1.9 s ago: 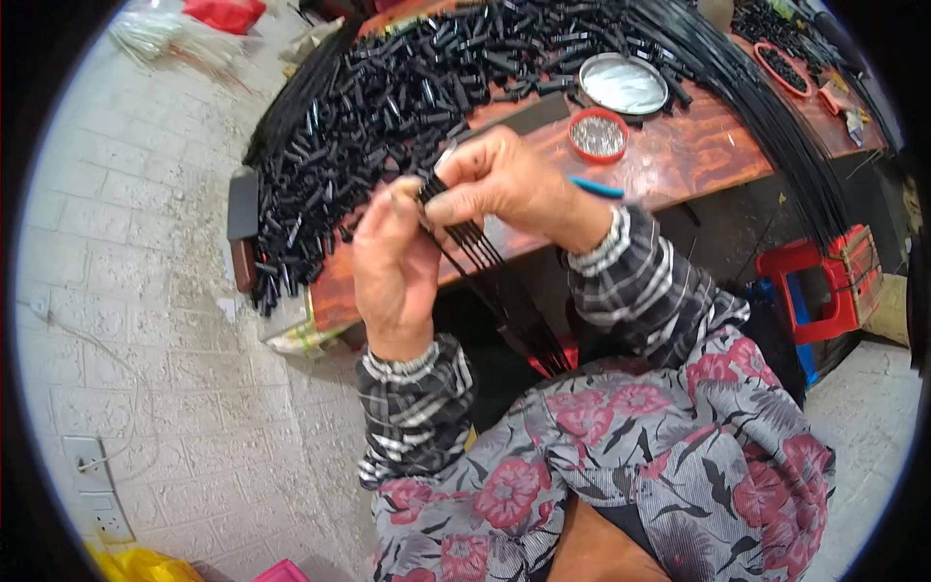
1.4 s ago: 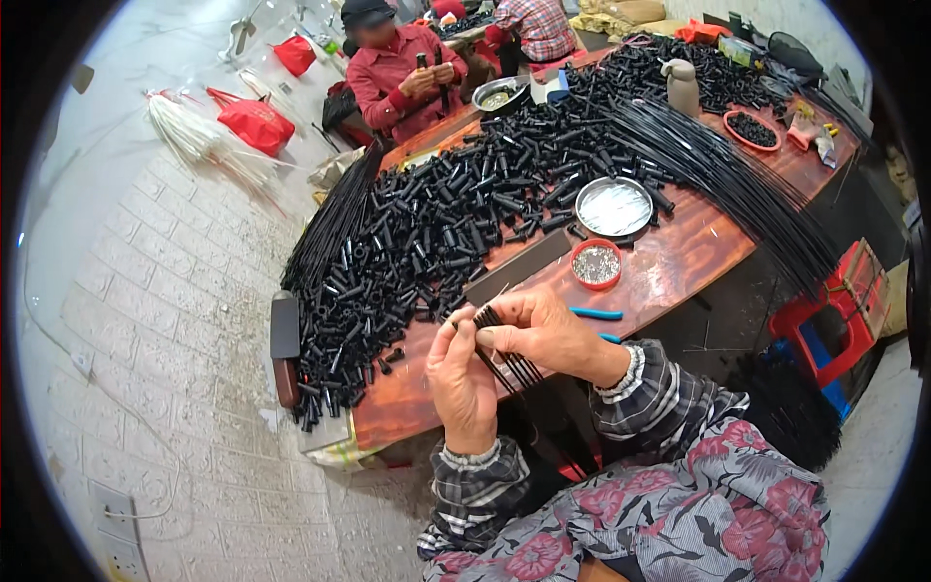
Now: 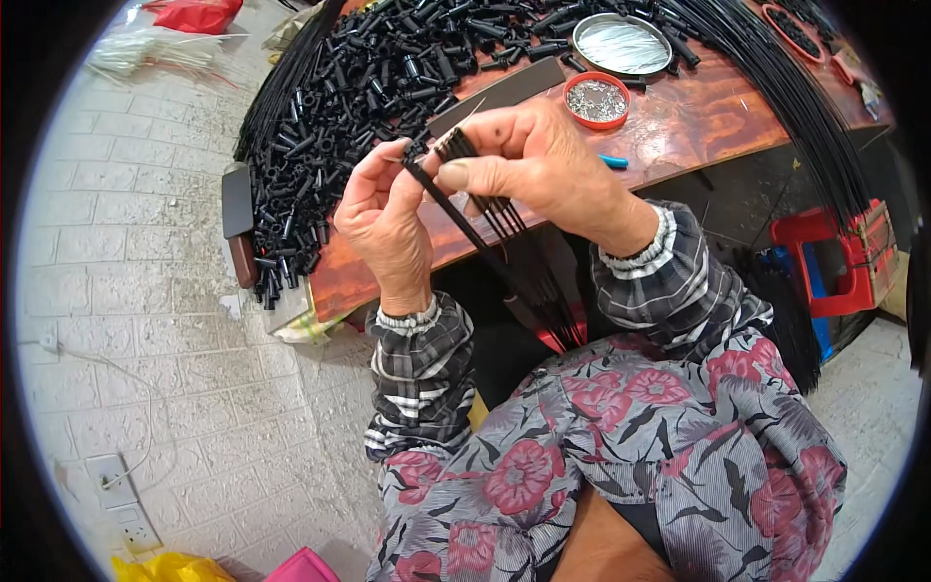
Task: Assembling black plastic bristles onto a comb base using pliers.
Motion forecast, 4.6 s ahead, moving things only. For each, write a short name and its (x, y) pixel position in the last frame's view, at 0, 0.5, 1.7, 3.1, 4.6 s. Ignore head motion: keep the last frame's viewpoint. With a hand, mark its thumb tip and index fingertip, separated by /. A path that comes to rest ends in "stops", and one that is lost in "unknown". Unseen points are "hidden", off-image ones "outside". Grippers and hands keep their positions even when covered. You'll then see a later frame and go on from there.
black rib assembly with plastic sleeve: (509, 259) (499, 271) (495, 266) (500, 276) (506, 273)
small black plastic cap: (415, 150) (385, 169) (387, 150) (386, 175) (407, 156)
left hand: (430, 172)/(412, 150) (377, 193)/(381, 162) (368, 161)/(382, 141) (378, 207)/(397, 159) (410, 189)/(410, 174)
right hand: (464, 190)/(444, 181) (440, 207)/(416, 196) (423, 194)/(449, 184) (423, 204)/(452, 209) (445, 184)/(467, 194)

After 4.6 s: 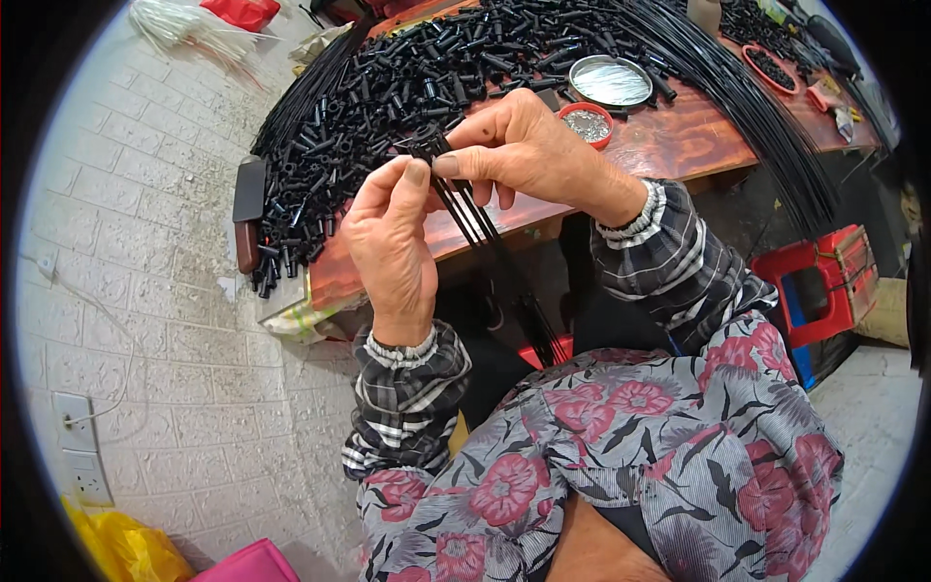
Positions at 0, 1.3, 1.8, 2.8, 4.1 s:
black rib assembly with plastic sleeve: (498, 262) (501, 253) (505, 251) (491, 267) (463, 302)
small black plastic cap: (423, 153) (442, 149) (445, 142) (429, 204) (427, 268)
blue-handled pliers: (562, 179) (562, 179) (562, 179) (562, 179) (551, 209)
left hand: (423, 180)/(424, 169) (453, 171)/(449, 165) (461, 171)/(450, 144) (403, 230)/(481, 237) (407, 284)/(451, 267)
right hand: (453, 177)/(470, 190) (471, 163)/(471, 185) (481, 173)/(483, 207) (516, 278)/(502, 259) (578, 245)/(559, 218)

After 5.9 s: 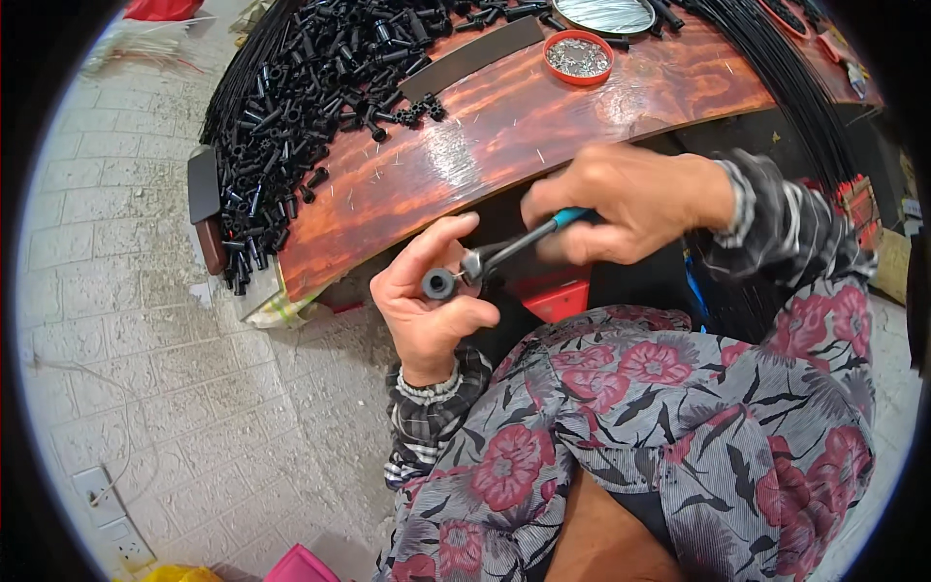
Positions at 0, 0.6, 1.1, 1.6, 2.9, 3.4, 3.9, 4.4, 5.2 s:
black rib assembly with plastic sleeve: (480, 291) (486, 287) (461, 270) (466, 265) (511, 240) (511, 239) (506, 240) (537, 218) (537, 225)
small black plastic cap: (438, 284) (435, 267) (392, 225) (396, 219) (423, 211) (445, 196) (448, 192) (472, 151) (470, 157)
blue-handled pliers: (531, 239) (532, 244) (478, 202) (476, 190) (518, 39) (535, 38) (535, 21) (634, 9) (571, 71)
left hand: (493, 303)/(476, 241) (501, 302)/(483, 241) (322, 239)/(452, 187) (329, 234)/(447, 182) (434, 250)/(470, 223) (447, 233)/(484, 204) (454, 226)/(492, 195) (479, 183)/(517, 157) (444, 179)/(511, 128)
right hand: (581, 271)/(564, 238) (620, 296)/(606, 268) (546, 230)/(501, 180) (533, 195)/(496, 142) (579, 64)/(583, 61) (593, 60)/(589, 56) (595, 49)/(582, 41) (585, 89)/(578, 68) (535, 155)/(527, 140)

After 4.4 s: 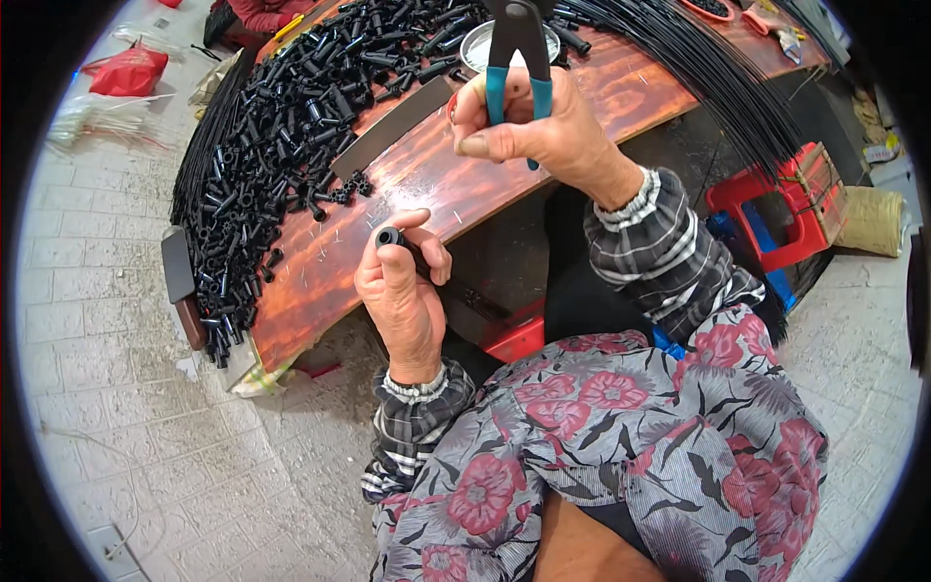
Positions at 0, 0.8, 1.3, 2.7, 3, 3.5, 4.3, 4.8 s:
black rib assembly with plastic sleeve: (454, 288) (455, 294) (456, 294) (458, 294) (459, 294) (463, 302) (464, 303) (439, 325)
small black plastic cap: (388, 237) (388, 243) (387, 240) (389, 239) (392, 235) (400, 253) (400, 270) (367, 290)
blue-handled pliers: (519, 65) (454, 150) (456, 158) (445, 204) (437, 321) (455, 317) (408, 196) (442, 253)
left hand: (394, 269)/(433, 232) (363, 272)/(426, 205) (365, 275)/(419, 208) (366, 269)/(411, 207) (361, 265)/(409, 199) (355, 273)/(425, 239) (362, 254)/(431, 201) (322, 289)/(424, 243)
right hand: (481, 160)/(475, 138) (439, 236)/(429, 224) (431, 246)/(424, 241) (435, 237)/(427, 232) (441, 266)/(427, 260) (458, 274)/(437, 268) (442, 290)/(433, 263) (512, 253)/(498, 232)

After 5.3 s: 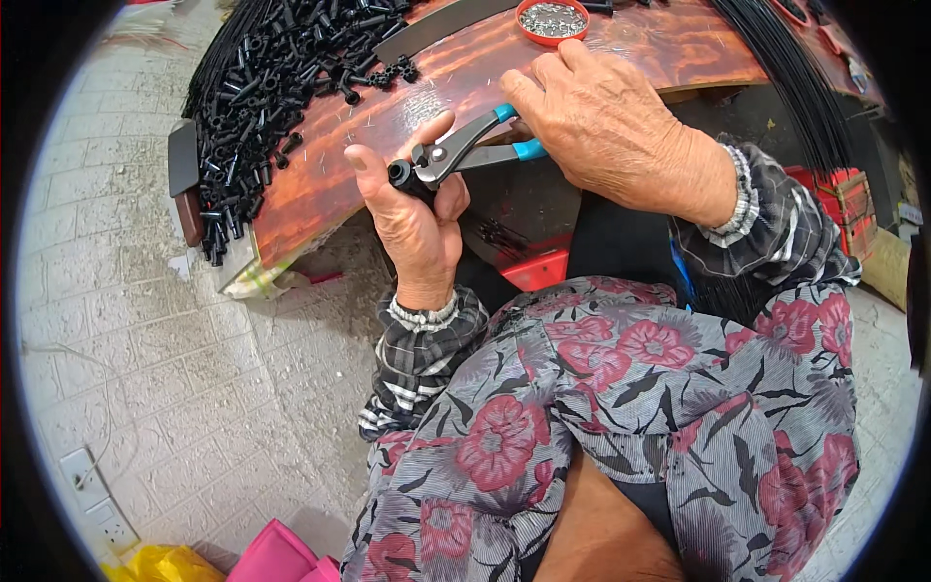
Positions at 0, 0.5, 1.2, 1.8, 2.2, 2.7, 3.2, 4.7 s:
black rib assembly with plastic sleeve: (470, 223) (464, 229) (437, 210) (315, 354) hidden hidden hidden hidden
small black plastic cap: (400, 173) (393, 181) (367, 161) hidden hidden hidden hidden hidden
blue-handled pliers: (480, 144) (478, 162) (459, 132) (508, 73) stops
bunch of long black rods: hidden hidden hidden hidden hidden outside outside (740, 3)
left hand: (347, 173)/(463, 135) (344, 180)/(446, 148) (321, 175)/(408, 133) (160, 365)/(182, 341) (389, 327)/(393, 328) (364, 291)/(366, 287) (402, 256)/(395, 237) (549, 154)/(537, 117)
right hand: (561, 129)/(536, 103) (535, 167)/(545, 148) (522, 149)/(544, 126) (708, 12)/(719, 8) (733, 30)/(751, 32) (747, 9)/(752, 11) outside unknown

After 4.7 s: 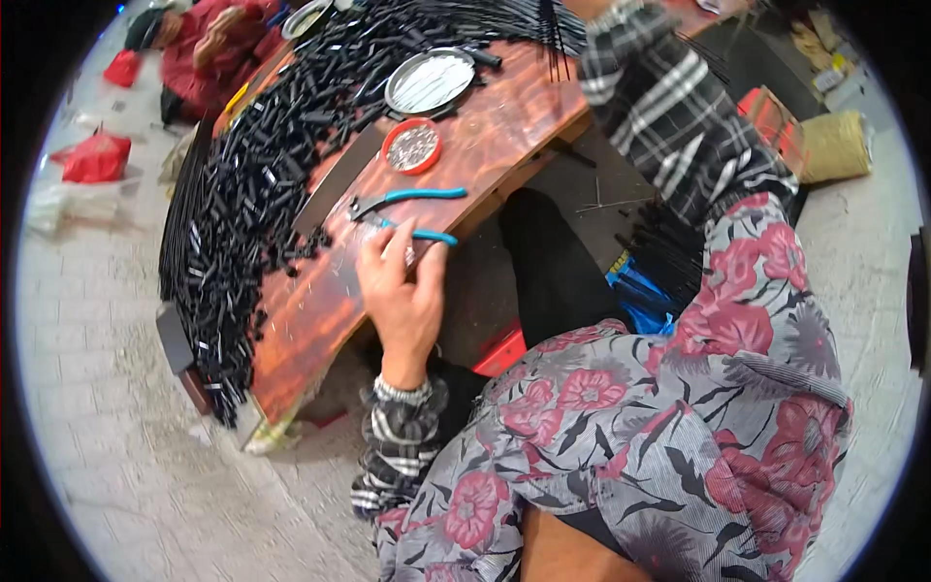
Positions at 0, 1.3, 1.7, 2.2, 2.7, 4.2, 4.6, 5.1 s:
bunch of long black rods: (553, 32) (232, 249) (236, 297) (234, 301) (240, 308) (242, 298) (274, 299) (234, 348)
single long black rod: hidden hidden hidden hidden (253, 256) (270, 267) (265, 228) outside
left hand: (452, 265)/(430, 238) (245, 258)/(252, 222) (235, 266)/(221, 220) (227, 277)/(236, 233) (232, 274)/(243, 225) (239, 273)/(261, 229) (244, 268)/(259, 237) (200, 348)/(204, 292)
right hand: outside (341, 236)/(340, 221) (325, 304)/(356, 325) (313, 268)/(316, 254) (290, 301)/(320, 298) (310, 323)/(324, 312) (326, 250)/(327, 245) outside

